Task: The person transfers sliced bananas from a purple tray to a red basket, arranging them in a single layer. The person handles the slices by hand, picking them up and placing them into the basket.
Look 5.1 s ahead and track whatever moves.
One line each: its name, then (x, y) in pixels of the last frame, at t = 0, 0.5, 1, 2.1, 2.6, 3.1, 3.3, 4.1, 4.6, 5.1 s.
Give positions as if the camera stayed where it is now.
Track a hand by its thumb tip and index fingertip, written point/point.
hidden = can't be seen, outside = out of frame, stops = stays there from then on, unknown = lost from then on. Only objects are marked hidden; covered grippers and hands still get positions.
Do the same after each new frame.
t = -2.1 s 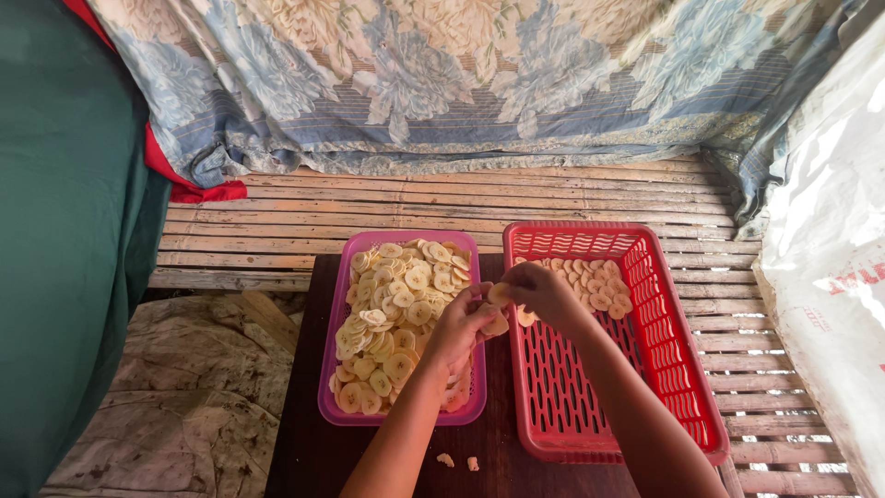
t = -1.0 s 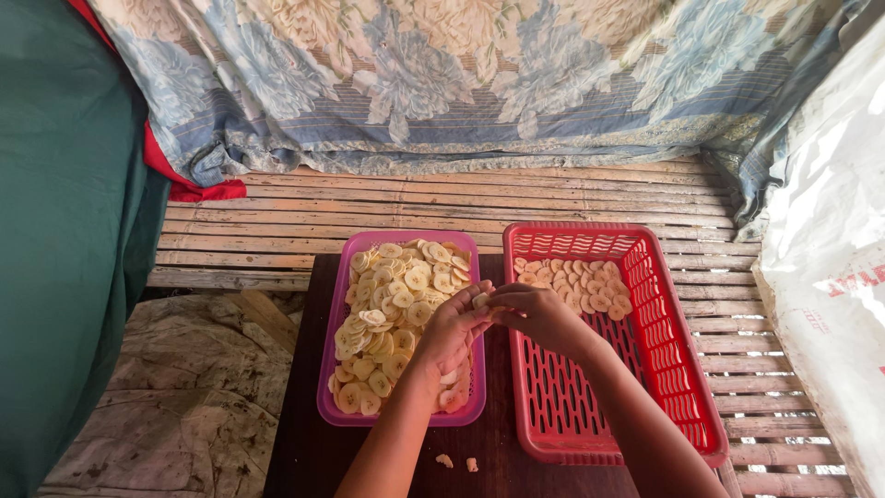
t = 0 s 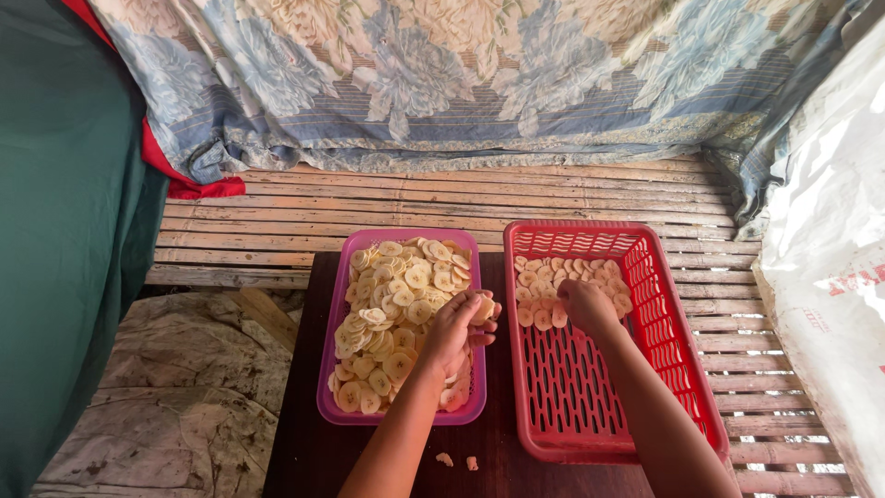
handful of banana slices: (483, 310) (489, 304) (485, 303) (486, 302) (491, 304) (493, 307) (497, 308) (512, 310) (502, 301) (505, 311)
pale banana slice: hidden hidden hidden hidden (499, 307) (581, 298) (587, 311) hidden hidden (587, 310)
left hand: (476, 297)/(490, 295) (482, 301)/(495, 298) (475, 300)/(487, 298) (481, 300)/(494, 292) (478, 299)/(497, 296) (484, 303)/(492, 300) (488, 303)/(493, 300) (499, 308)/(504, 305) stops
right hand: (562, 295)/(560, 292) (492, 307)/(496, 290) (533, 289)/(524, 283) (497, 317)/(496, 298) (505, 312)/(513, 309) (590, 299)/(594, 304) (590, 310)/(599, 311) (518, 308)/(525, 301) (512, 311)/(512, 297) (587, 279)/(591, 270)

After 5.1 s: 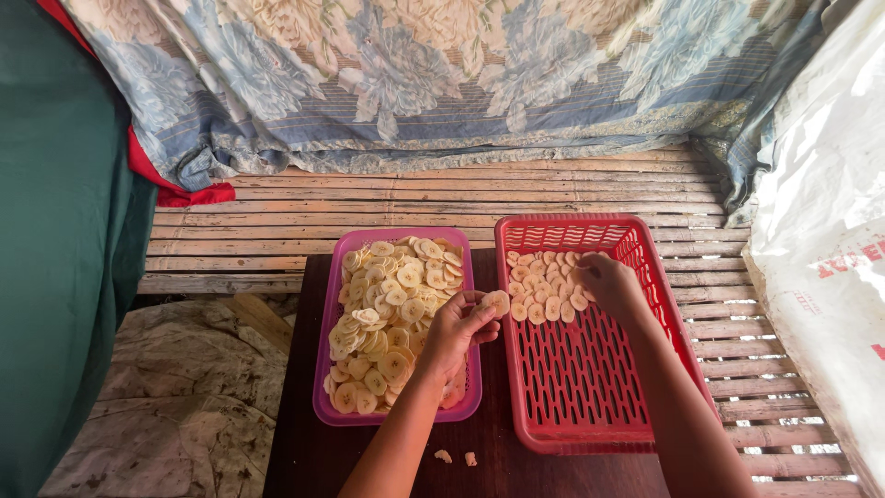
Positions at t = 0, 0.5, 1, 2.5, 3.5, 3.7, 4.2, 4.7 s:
handful of banana slices: (495, 304) (494, 302) (519, 303) (506, 306) (509, 314) (500, 314) (491, 307) hidden
left hand: (490, 307)/(489, 301) (489, 309)/(489, 304) (515, 304)/(518, 300) (497, 308)/(498, 304) (503, 317)/(506, 312) (496, 317)/(499, 312) (486, 310)/(487, 305) (483, 304)/(488, 305)
right hand: (577, 269)/(581, 261) (590, 297)/(594, 290) (529, 291)/(522, 284) (518, 295)/(509, 306) (540, 256)/(537, 257) (522, 254)/(522, 251) (509, 273)/(504, 269) (534, 246)/(533, 248)

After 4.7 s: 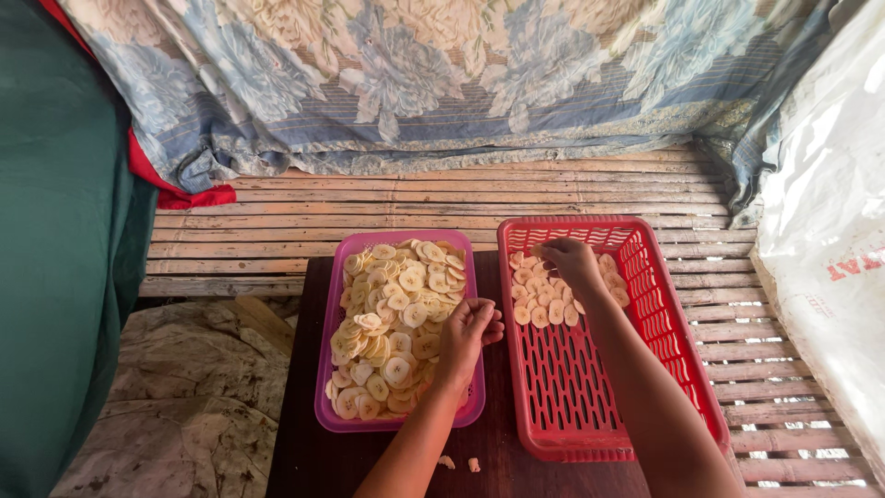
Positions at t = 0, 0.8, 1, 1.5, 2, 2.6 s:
left hand: (488, 306)/(493, 307) (492, 310)/(498, 312) (491, 311)/(496, 314) (448, 289)/(454, 292) (438, 328)/(425, 299) (417, 309)/(416, 285)
right hand: (539, 248)/(537, 249) (571, 264)/(571, 260) (593, 298)/(594, 289) (583, 298)/(599, 295) (552, 257)/(557, 253) (521, 257)/(514, 251)

